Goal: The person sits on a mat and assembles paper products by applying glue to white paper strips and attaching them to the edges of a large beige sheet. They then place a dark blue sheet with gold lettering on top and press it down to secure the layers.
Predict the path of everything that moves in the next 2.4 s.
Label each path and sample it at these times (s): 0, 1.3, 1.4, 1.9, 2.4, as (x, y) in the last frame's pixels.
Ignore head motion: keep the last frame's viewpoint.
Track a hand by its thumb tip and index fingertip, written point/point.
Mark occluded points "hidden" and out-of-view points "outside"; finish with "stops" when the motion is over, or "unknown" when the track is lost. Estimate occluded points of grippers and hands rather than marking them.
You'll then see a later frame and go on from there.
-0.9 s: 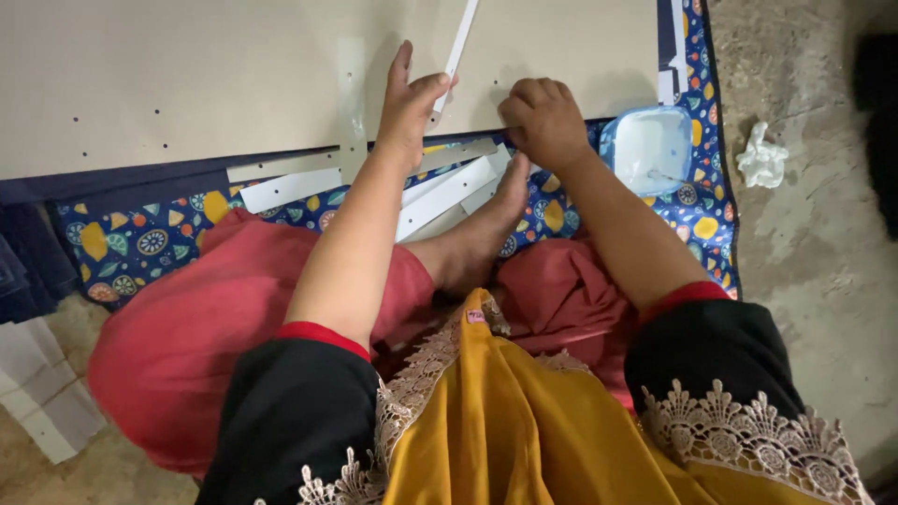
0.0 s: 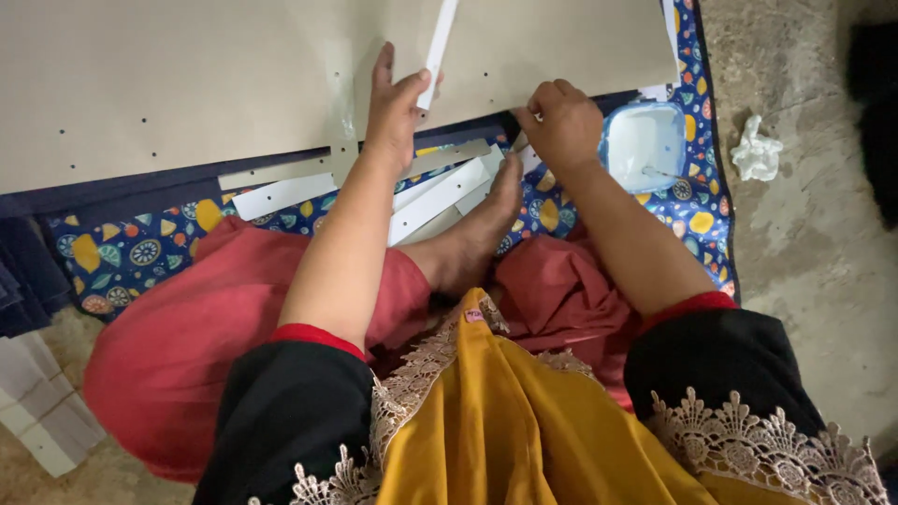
white paper strip with holes: (441, 42) (446, 30) (459, 38) (463, 79) (452, 72)
left hand: (429, 78)/(394, 47) (435, 69)/(389, 33) (435, 75)/(392, 39) (421, 79)/(414, 52) (396, 72)/(352, 4)
right hand: (519, 110)/(538, 116) (519, 101)/(518, 94) (523, 94)/(524, 72) (512, 68)/(518, 32) (509, 77)/(508, 37)

